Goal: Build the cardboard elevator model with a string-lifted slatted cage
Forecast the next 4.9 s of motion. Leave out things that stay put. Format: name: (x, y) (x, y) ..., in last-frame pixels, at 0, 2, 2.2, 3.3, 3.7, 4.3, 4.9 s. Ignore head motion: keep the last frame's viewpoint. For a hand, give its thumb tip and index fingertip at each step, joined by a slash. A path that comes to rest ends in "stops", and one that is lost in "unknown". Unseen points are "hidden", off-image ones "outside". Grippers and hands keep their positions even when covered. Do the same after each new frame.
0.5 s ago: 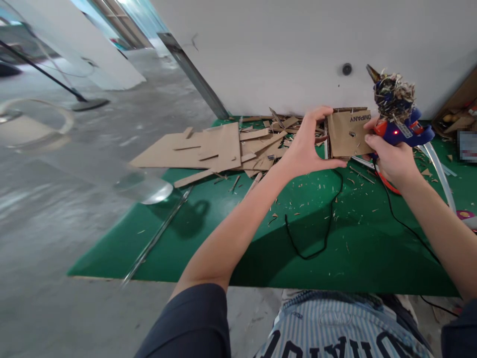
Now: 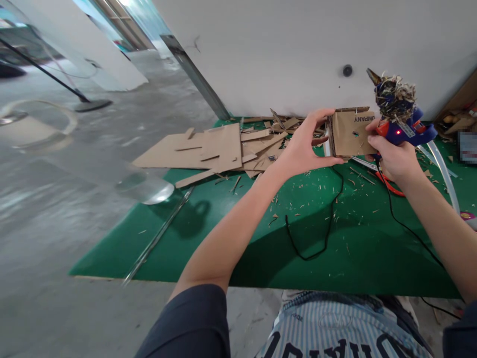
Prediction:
blue hot glue gun: (402, 119) hidden (402, 118) (405, 113) (401, 115) (427, 104) (395, 119)
cardboard elevator tower: (330, 140) (331, 144) (331, 144) (338, 129) stops
left hand: (339, 164)/(335, 108) (342, 169)/(345, 134) (342, 168)/(346, 129) (341, 156)/(340, 132) (344, 151)/(353, 146) (344, 152)/(355, 145) (347, 153)/(358, 146)

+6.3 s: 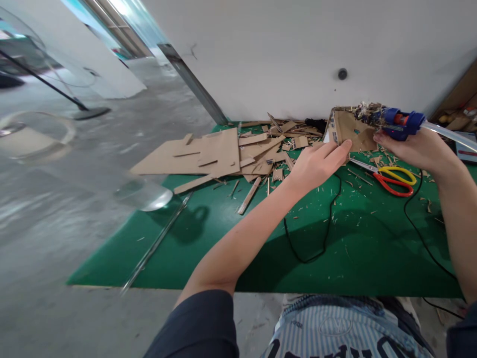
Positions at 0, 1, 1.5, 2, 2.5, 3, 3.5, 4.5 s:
blue hot glue gun: (390, 121) (390, 123) (391, 123) (384, 126) (383, 127) (389, 125) (376, 134) (368, 153)
square cardboard panel with a hole: (356, 131) (357, 133) (356, 132) (358, 134) (357, 134) (355, 132) (348, 132) (342, 137)
left hand: (343, 153)/(350, 145) (344, 153)/(349, 146) (345, 152)/(349, 146) (345, 155)/(351, 147) (345, 154)/(351, 147) (342, 152)/(348, 144) (334, 153)/(343, 146) (330, 155)/(337, 149)
right hand: (372, 135)/(373, 137) (375, 138)/(376, 136) (376, 136)/(375, 132) (370, 139)/(374, 142) (370, 139)/(379, 145) (372, 138)/(382, 144) (367, 143)/(372, 141) (365, 159)/(378, 153)

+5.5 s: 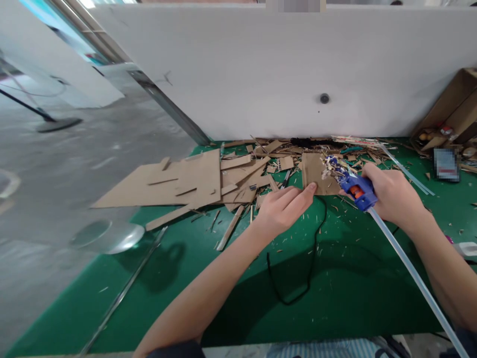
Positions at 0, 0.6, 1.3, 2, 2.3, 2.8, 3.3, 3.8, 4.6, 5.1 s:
blue hot glue gun: (353, 186) (367, 179) (373, 174) (371, 174) (374, 175) (370, 176) (375, 175) (369, 176) (371, 177) (375, 163)
square cardboard panel with a hole: (321, 174) (321, 172) (324, 174) (322, 173) (321, 172) (323, 173) (321, 172) (320, 171) (319, 171) (314, 165)
left hand: (309, 191)/(314, 190) (306, 190)/(313, 187) (308, 192)/(315, 189) (305, 190)/(315, 186) (305, 189)/(314, 186) (307, 191)/(315, 187) (305, 189)/(312, 186) (304, 190)/(313, 186) (303, 188)/(312, 186) (299, 182)/(306, 179)
right hand: (352, 190)/(364, 188) (355, 188)/(371, 185) (351, 183)/(365, 187) (350, 183)/(368, 187) (352, 182)/(368, 186) (349, 184)/(362, 185) (353, 181)/(366, 183) (351, 183)/(365, 184) (352, 183)/(370, 185) (357, 173)/(368, 168)

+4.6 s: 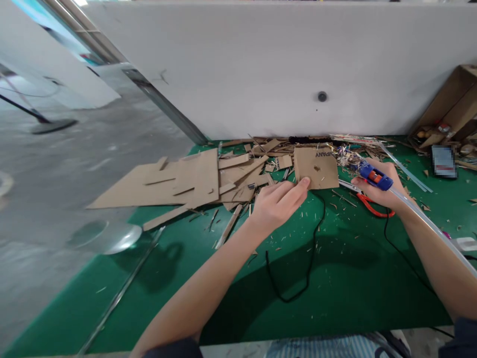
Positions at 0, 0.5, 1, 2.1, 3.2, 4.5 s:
blue hot glue gun: (368, 173) (372, 159) (369, 193) (379, 219) stops
square cardboard panel with a hole: (317, 168) (311, 161) (303, 146) (325, 160) (320, 157) (321, 160)
left hand: (301, 185)/(310, 182) (297, 179)/(304, 176) (291, 167)/(295, 161) (302, 178)/(308, 169) (303, 181)/(312, 176) (307, 184)/(308, 178)
right hand: (350, 179)/(367, 182) (355, 169)/(366, 165) (375, 197)/(377, 189) (323, 156)/(330, 164) (324, 143)/(329, 162) (328, 146)/(333, 162)

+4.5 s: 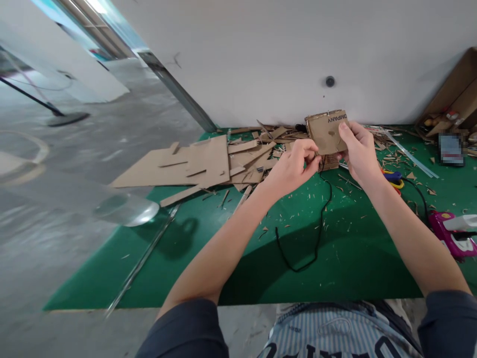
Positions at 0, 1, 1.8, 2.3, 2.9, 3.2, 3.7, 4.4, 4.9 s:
square cardboard panel with a hole: (329, 133) (328, 134) (334, 134) (281, 92) (273, 89) (283, 100) (305, 114) (308, 110) (312, 119)
cardboard elevator tower: (328, 159) (326, 160) (322, 162) (292, 131) (289, 128) (294, 136) (307, 144) stops
left hand: (316, 159)/(317, 151) (327, 167)/(290, 101) (333, 158)/(303, 86) (259, 119)/(222, 63) (260, 115)/(223, 73) (272, 117)/(240, 78) (301, 128)/(270, 88) (306, 122)/(276, 90) (318, 169)/(326, 165)
right hand: (338, 117)/(341, 138) (336, 116)/(337, 136) (342, 107)/(335, 127) (318, 162)/(320, 149) (315, 182)/(314, 182) (323, 195)/(320, 189) (311, 177)/(325, 181) (324, 170)/(329, 178) (321, 157)/(328, 176)

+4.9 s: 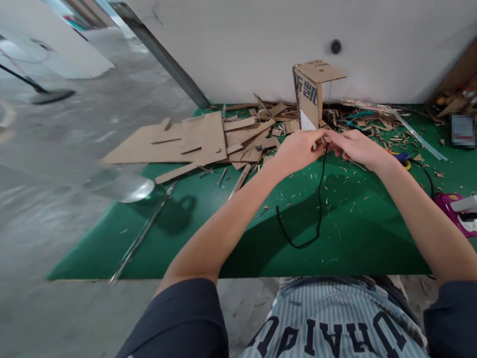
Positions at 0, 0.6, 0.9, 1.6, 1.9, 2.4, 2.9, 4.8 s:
black string: (318, 230) (318, 229) (319, 229) (320, 229) (331, 224) (332, 213) (332, 206) (290, 153)
left hand: (322, 146)/(330, 141) (321, 145)/(326, 146) (322, 144)/(325, 146) (313, 139)/(316, 143) (310, 135)/(313, 139) (335, 184)/(350, 173) (329, 163)/(327, 170) (274, 147)/(282, 145)
right hand: (325, 131)/(332, 153) (325, 142)/(333, 151) (330, 150)/(336, 153) (341, 176)/(344, 180) (350, 198)/(355, 202) (351, 187)/(353, 191) (348, 190)/(352, 194) (338, 171)/(345, 179)

